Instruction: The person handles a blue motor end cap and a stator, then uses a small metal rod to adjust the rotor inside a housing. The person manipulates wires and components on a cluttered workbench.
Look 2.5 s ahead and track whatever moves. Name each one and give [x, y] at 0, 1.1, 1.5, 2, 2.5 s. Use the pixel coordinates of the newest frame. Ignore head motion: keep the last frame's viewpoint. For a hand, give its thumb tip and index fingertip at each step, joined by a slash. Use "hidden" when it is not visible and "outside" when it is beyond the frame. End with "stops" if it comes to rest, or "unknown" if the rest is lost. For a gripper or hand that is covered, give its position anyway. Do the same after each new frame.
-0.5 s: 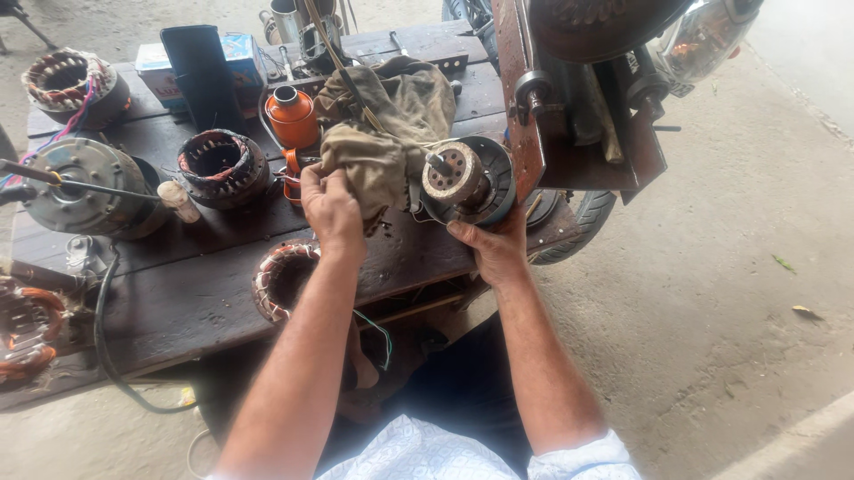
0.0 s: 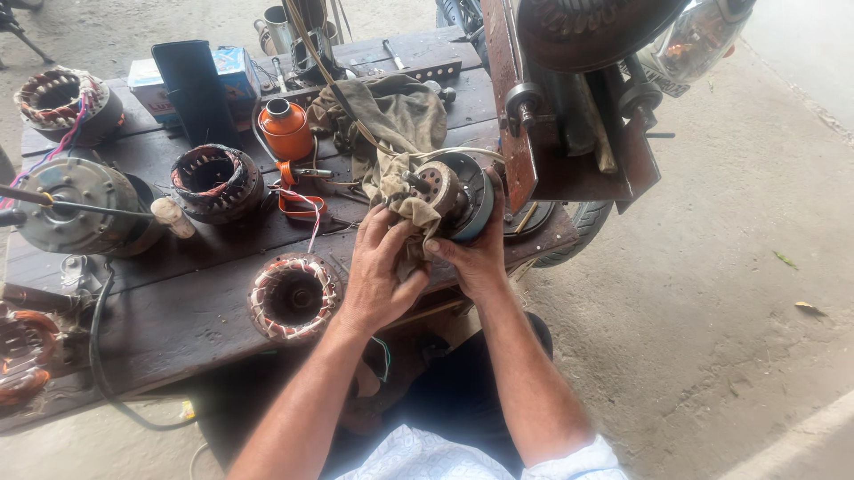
blue motor end cap with rotor: [451, 196] [424, 227] [453, 222] [451, 221] [448, 208]
left hand: [423, 270]/[414, 217] [428, 237]/[407, 190] [412, 246]/[408, 233] [456, 298]/[436, 242] [444, 243]/[441, 249]
right hand: [432, 246]/[488, 171] [455, 250]/[444, 174] [468, 263]/[483, 172] [444, 268]/[481, 187] [425, 255]/[457, 190]

